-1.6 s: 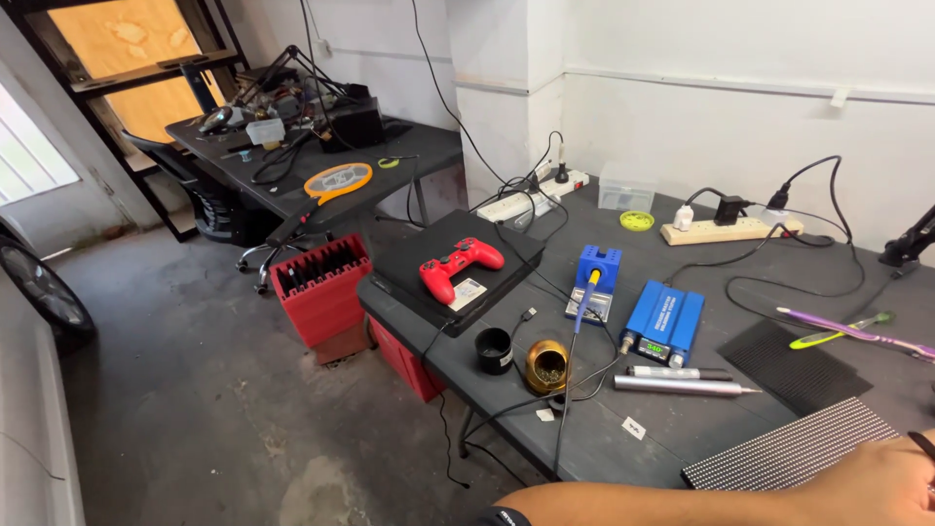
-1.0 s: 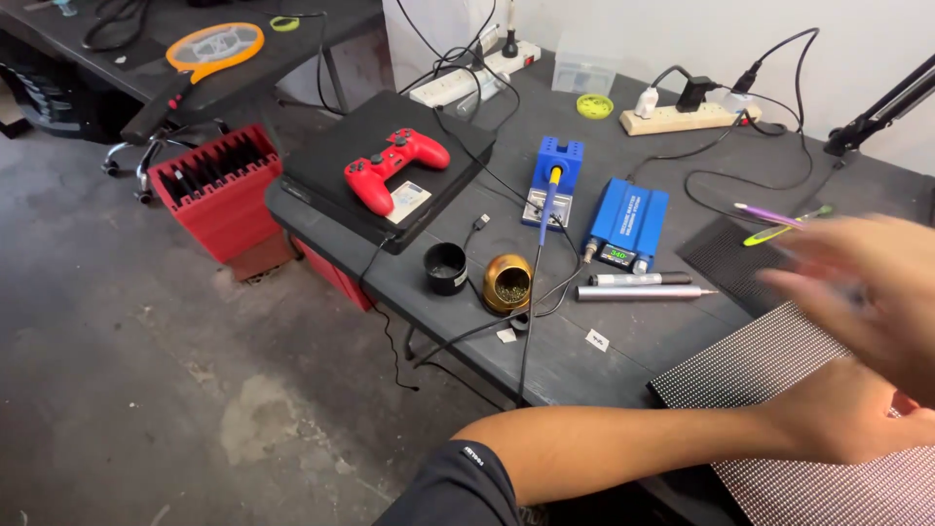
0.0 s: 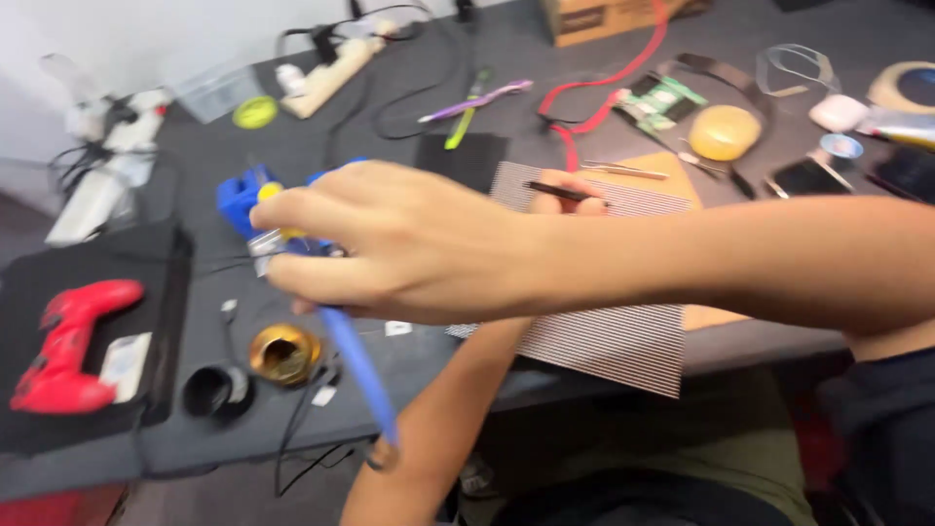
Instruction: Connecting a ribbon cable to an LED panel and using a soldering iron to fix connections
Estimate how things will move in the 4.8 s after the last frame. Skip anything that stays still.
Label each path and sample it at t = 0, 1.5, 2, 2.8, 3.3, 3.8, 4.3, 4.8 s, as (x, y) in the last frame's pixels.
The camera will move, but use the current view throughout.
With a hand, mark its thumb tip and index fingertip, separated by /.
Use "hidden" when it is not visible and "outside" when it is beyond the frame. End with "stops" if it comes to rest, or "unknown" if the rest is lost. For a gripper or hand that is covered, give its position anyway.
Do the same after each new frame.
yellow and blue soldering iron: (297, 245) (750, 251) (738, 282) (777, 242) outside (871, 53) (779, 212) (730, 324)
black curved tweezers: (564, 191) (676, 166) (682, 182) (687, 181) (668, 169) (667, 169) (670, 168) (681, 183)
left hand: (598, 248)/(597, 246) (692, 174)/(693, 166) (693, 186)/(701, 175) (694, 191)/(704, 179) (682, 189)/(688, 179) (679, 187)/(684, 177) (686, 183)/(692, 167) (696, 185)/(700, 177)
right hand: (296, 288)/(307, 268) (769, 295)/(749, 272) (755, 304)/(730, 301) (800, 282)/(771, 284) (929, 64)/outside (852, 29)/outside (773, 250)/(762, 245) (718, 348)/(716, 345)

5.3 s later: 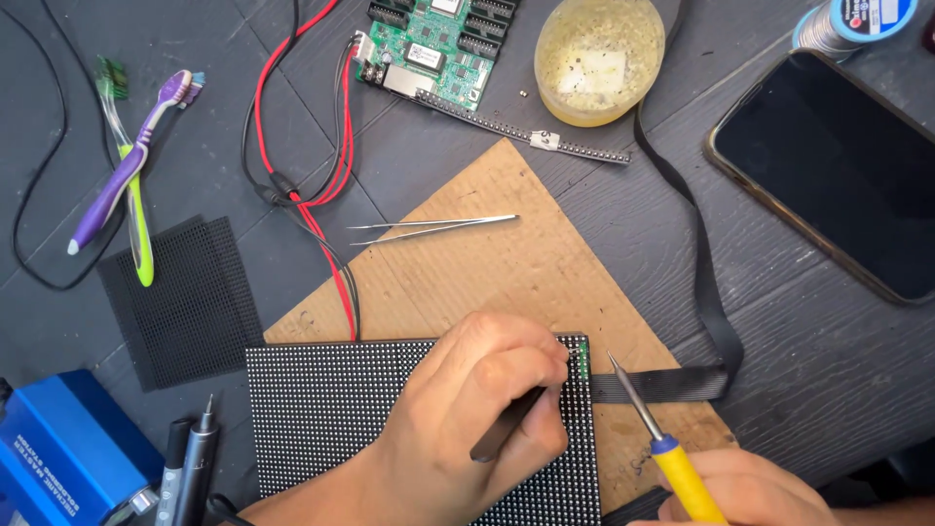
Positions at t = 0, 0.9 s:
yellow and blue soldering iron: (692, 491) (670, 495)
black curved tweezers: (510, 421) (507, 393)
left hand: (548, 384)/(555, 370) (556, 372)/(561, 350)
right hand: outside/(656, 513) (676, 513)/outside

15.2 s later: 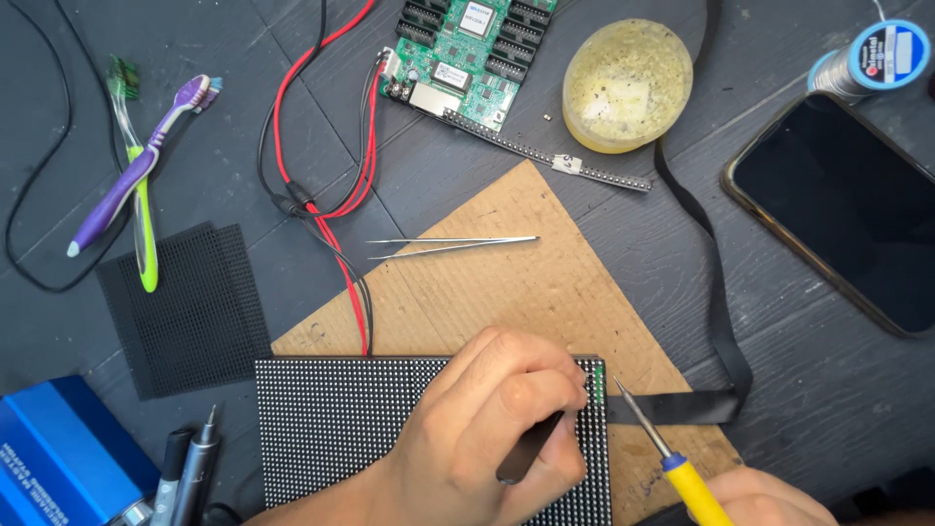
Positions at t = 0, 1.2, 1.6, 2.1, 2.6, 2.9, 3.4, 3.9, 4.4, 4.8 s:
yellow and blue soldering iron: (700, 498) (697, 504) (700, 505) outside outside outside hidden outside outside outside
black curved tweezers: (529, 446) (522, 448) (506, 428) (528, 314) (572, 252) (542, 256) stops
black LED matrix panel: (431, 470) (431, 470) (431, 470) (431, 470) (431, 470) (431, 470) (431, 470) outside outside outside
left hand: (572, 405)/(575, 393) (563, 412)/(572, 401) (556, 405)/(561, 396) (595, 449)/(624, 431) (635, 487)/(639, 481) outside unknown

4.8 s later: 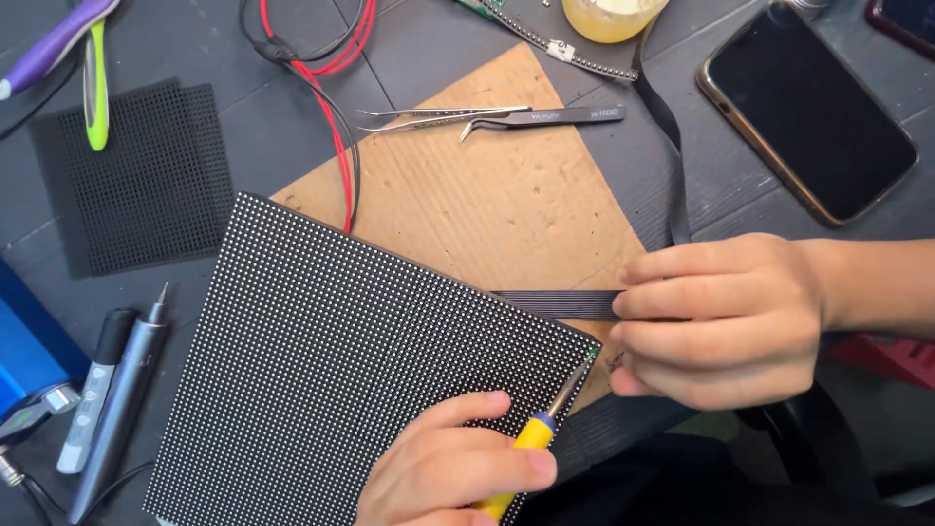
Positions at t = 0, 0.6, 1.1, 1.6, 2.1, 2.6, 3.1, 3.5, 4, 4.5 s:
yellow and blue soldering iron: (520, 459) (534, 445) (537, 440) (541, 438) stops
left hand: (487, 502)/(520, 475) (518, 471)/(553, 456) (524, 460)/(552, 449) (531, 446)/(560, 444) (537, 446)/(563, 441) stops
right hand: (620, 389)/(639, 359) (614, 375)/(614, 362) (618, 368)/(609, 359) (620, 368)/(604, 354) (612, 364)/(609, 354) (609, 363)/(608, 354) stops

